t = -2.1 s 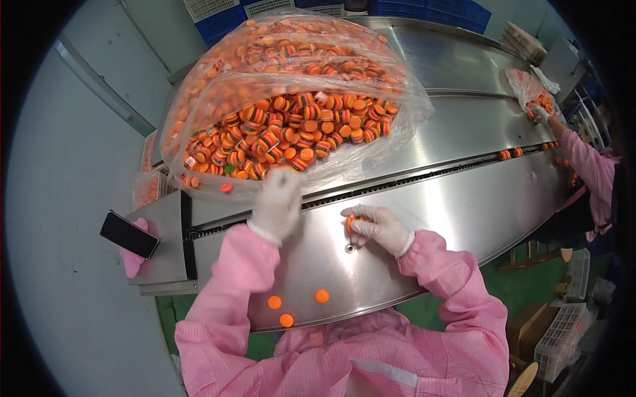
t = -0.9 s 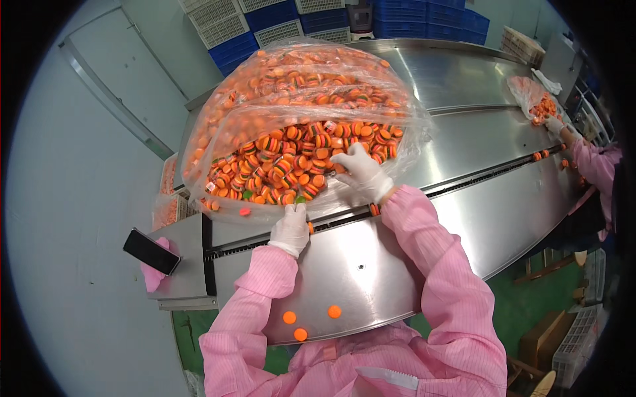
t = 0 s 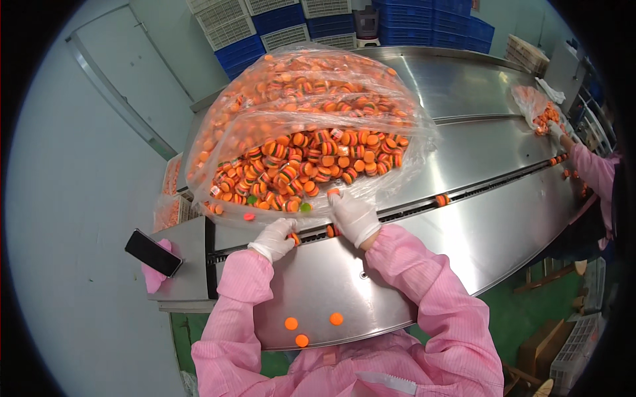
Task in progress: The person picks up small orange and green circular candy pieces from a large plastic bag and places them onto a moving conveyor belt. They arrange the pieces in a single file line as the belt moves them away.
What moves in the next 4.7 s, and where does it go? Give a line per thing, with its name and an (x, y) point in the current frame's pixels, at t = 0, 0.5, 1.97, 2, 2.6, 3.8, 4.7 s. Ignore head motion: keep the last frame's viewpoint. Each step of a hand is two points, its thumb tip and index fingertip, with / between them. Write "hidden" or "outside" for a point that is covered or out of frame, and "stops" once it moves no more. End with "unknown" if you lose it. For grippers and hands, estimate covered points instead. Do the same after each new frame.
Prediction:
striped burger candy: (294, 239) (434, 202) stops
striped burger candy: (334, 194) hidden (399, 213) stops
striped burger candy: hidden (296, 202) (365, 221) stops
striped burger candy: hidden hidden (306, 233) (308, 234) (508, 174) stops
striped burger candy: hidden hidden (269, 207) (271, 212) (488, 180) stops
striped burger candy: hidden hidden hidden hidden (315, 188) hidden (460, 187)
striped burger candy: hidden hidden hidden hidden (277, 195) (452, 189) (452, 189)
left hand: (290, 239)/(295, 228) (295, 209)/(293, 198) (283, 213)/(286, 202) (283, 217)/(287, 206) (299, 198)/(293, 182) (305, 194)/(300, 191) (309, 245)/(316, 233)
right hand: (334, 212)/(337, 203) (332, 195)/(331, 186) (321, 229)/(323, 222) (326, 229)/(329, 222) (333, 195)/(329, 182) (321, 200)/(318, 196) (317, 200)/(322, 193)

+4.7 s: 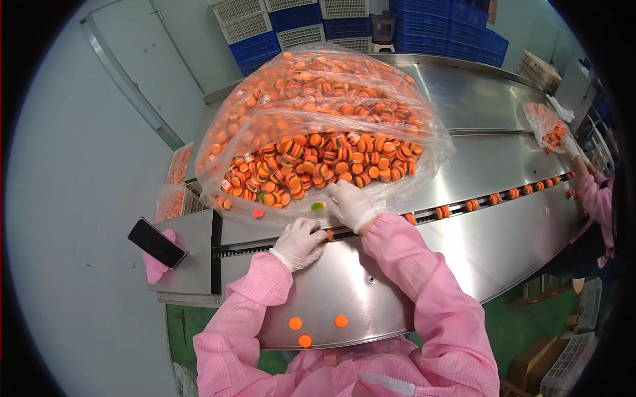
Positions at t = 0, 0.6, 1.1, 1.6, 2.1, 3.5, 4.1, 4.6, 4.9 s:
green and orange candy disc: (317, 207) (316, 276) (313, 307) stops
green candy disc: hidden hidden hidden (276, 201) (276, 201) (276, 201) (303, 249) (326, 288) (323, 293)
orange candy disc: hidden hidden (281, 206) (281, 206) (281, 206) (281, 206) (309, 249) (334, 286) (344, 304)
striped burger candy: (329, 235) (536, 193) (536, 193) (536, 193) (536, 193) (536, 193) (536, 193) (536, 193) hidden
striped burger candy: hidden hidden (276, 237) (292, 242) (487, 200) stops
striped burger candy: hidden hidden hidden hidden (349, 182) (461, 207) stops
striped burger candy: hidden hidden hidden hidden (290, 191) (427, 214) stops
striped burger candy: hidden hidden hidden hidden (338, 193) (301, 239) (346, 232) (383, 225) (383, 225)
striped burger candy: hidden hidden hidden hidden hidden (263, 205) (292, 243) (526, 185) (526, 185)
left hand: (317, 247)/(325, 235) (287, 205)/(280, 192) (283, 238)/(287, 232) (292, 234)/(293, 228) (294, 198)/(299, 190) (268, 208)/(273, 195) (298, 246)/(304, 237) (280, 196)/(270, 187) (281, 187)/(266, 179)
right hand: (328, 202)/(334, 196) (314, 263)/(315, 254) (291, 193)/(291, 189) (300, 188)/(293, 177) (349, 183)/(348, 172) (309, 245)/(308, 239) (296, 200)/(293, 194) (334, 278)/(329, 264) (342, 189)/(339, 180)

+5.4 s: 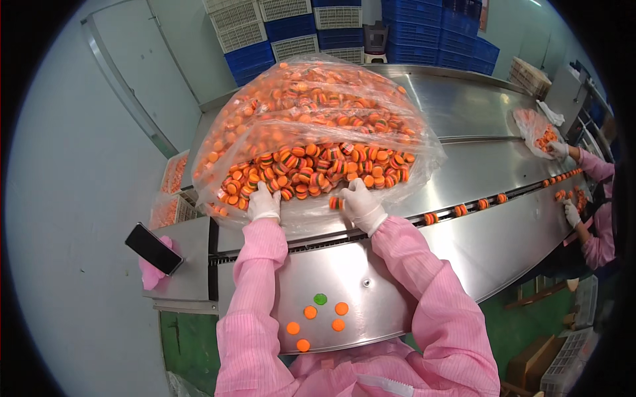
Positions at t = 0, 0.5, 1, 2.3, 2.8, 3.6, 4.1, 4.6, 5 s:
striped burger candy: (337, 202) (331, 203) (360, 233) (438, 216) (438, 216) hidden hidden hidden hidden
striped burger candy: hidden (282, 213) (485, 147) (485, 147) (485, 147) (485, 147) (485, 147) hidden hidden
striped burger candy: hidden hidden hidden (287, 201) (283, 248) hidden hidden hidden hidden
striped burger candy: hidden hidden hidden hidden (281, 213) (294, 237) (295, 247) hidden hidden
left hand: (277, 193)/(261, 186) (272, 220)/(267, 213) (280, 211)/(277, 205) (291, 204)/(287, 192) (278, 251)/(282, 242) (291, 240)/(289, 233) (291, 211)/(287, 201) (299, 216)/(291, 201) (292, 217)/(286, 211)
right hand: (343, 201)/(342, 195) (331, 207)/(326, 197) (365, 233)/(362, 223) (324, 197)/(320, 187) (332, 211)/(324, 197) (302, 194)/(306, 183) (353, 242)/(348, 231) (303, 208)/(297, 200) (333, 243)/(335, 233)

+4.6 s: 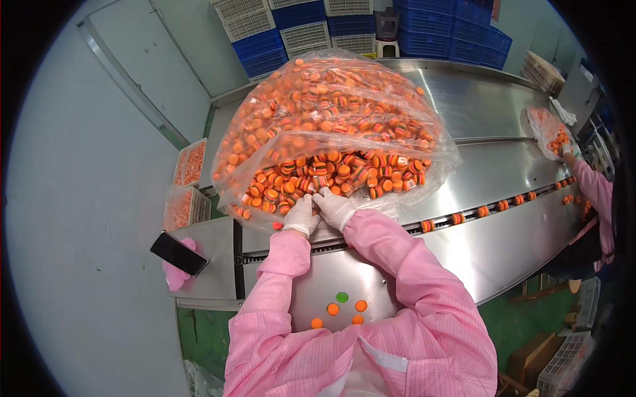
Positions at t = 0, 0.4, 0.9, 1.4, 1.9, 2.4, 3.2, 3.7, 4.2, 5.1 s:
striped burger candy: hidden hidden hidden (386, 236) (452, 219) (514, 199) (514, 199) (514, 199) (514, 199) hidden
striped burger candy: hidden hidden hidden (322, 197) (316, 214) (327, 246) stops
striped burger candy: hidden hidden hidden hidden hidden (376, 237) (423, 226) stops
striped burger candy: hidden hidden hidden hidden hidden hidden (322, 248) (342, 244) stops
striped burger candy: hidden hidden hidden hidden hidden hidden (361, 239) (389, 234) (417, 228) (417, 228)
striped burger candy: hidden hidden hidden hidden hidden hidden hidden hidden (326, 243) (363, 239)
striped burger candy: hidden hidden hidden hidden hidden hidden hidden hidden (307, 207) (306, 223)
left hand: (319, 216)/(310, 201) (312, 218)/(306, 212) (330, 254)/(327, 248) (324, 215)/(324, 205) (322, 221)/(320, 209) (321, 210)/(322, 206) (315, 238)/(313, 230) (345, 204)/(341, 194) (329, 246)/(327, 237) (307, 225)/(313, 219)
right hand: (322, 209)/(316, 201) (352, 243)/(354, 234) (338, 211)/(331, 204) (378, 233)/(379, 228) (347, 198)/(343, 194) (376, 237)/(383, 226) (359, 241)/(361, 236) (354, 200)/(352, 194) (357, 251)/(362, 242) (368, 199)/(370, 197)

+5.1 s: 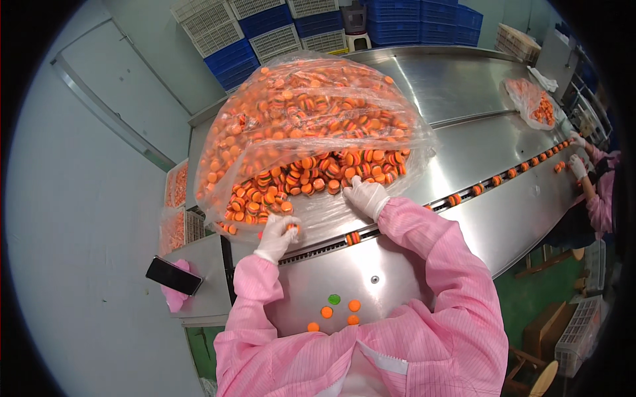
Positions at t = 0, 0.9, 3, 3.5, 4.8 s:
striped burger candy: (292, 229) (338, 242) hidden hidden hidden
left hand: (294, 231)/(299, 225) (297, 216)/(299, 208) (342, 224)/(341, 214) (340, 226)/(348, 219) (349, 229)/(352, 218)
right hand: (353, 197)/(355, 195) (387, 222)/(393, 214) (383, 218)/(385, 211) (374, 218)/(365, 204) (460, 187)/(468, 182)

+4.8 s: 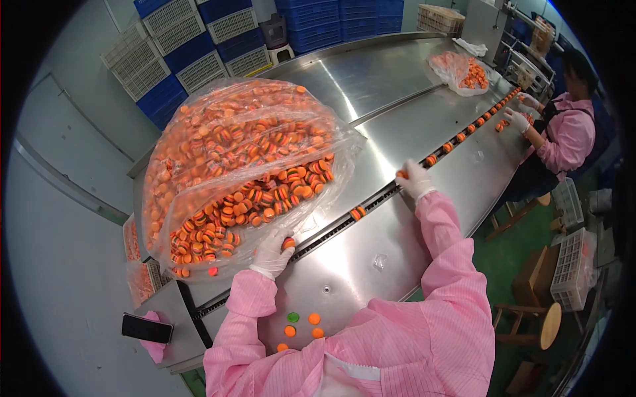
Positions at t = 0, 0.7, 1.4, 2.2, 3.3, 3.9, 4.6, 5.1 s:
striped burger candy: (288, 244) (329, 285) (318, 274) (329, 252) (296, 256) hidden hidden hidden
striped burger candy: hidden hidden hidden hidden hidden hidden (292, 235) (308, 249)
striped burger candy: hidden hidden hidden hidden hidden hidden (253, 234) (262, 251)
left hand: (291, 246)/(292, 235) (332, 292)/(333, 276) (318, 277)/(317, 263) (282, 266)/(283, 253) (281, 217)/(277, 207) (275, 276)/(277, 264) (250, 240)/(251, 228) (262, 278)/(263, 269)
right hand: (398, 176)/(405, 169) (354, 263)/(348, 253) (316, 283)/(309, 266) (327, 256)/(320, 247) (296, 258)/(289, 255) (300, 196)/(293, 189) (290, 234)/(285, 229) (306, 246)/(310, 239)

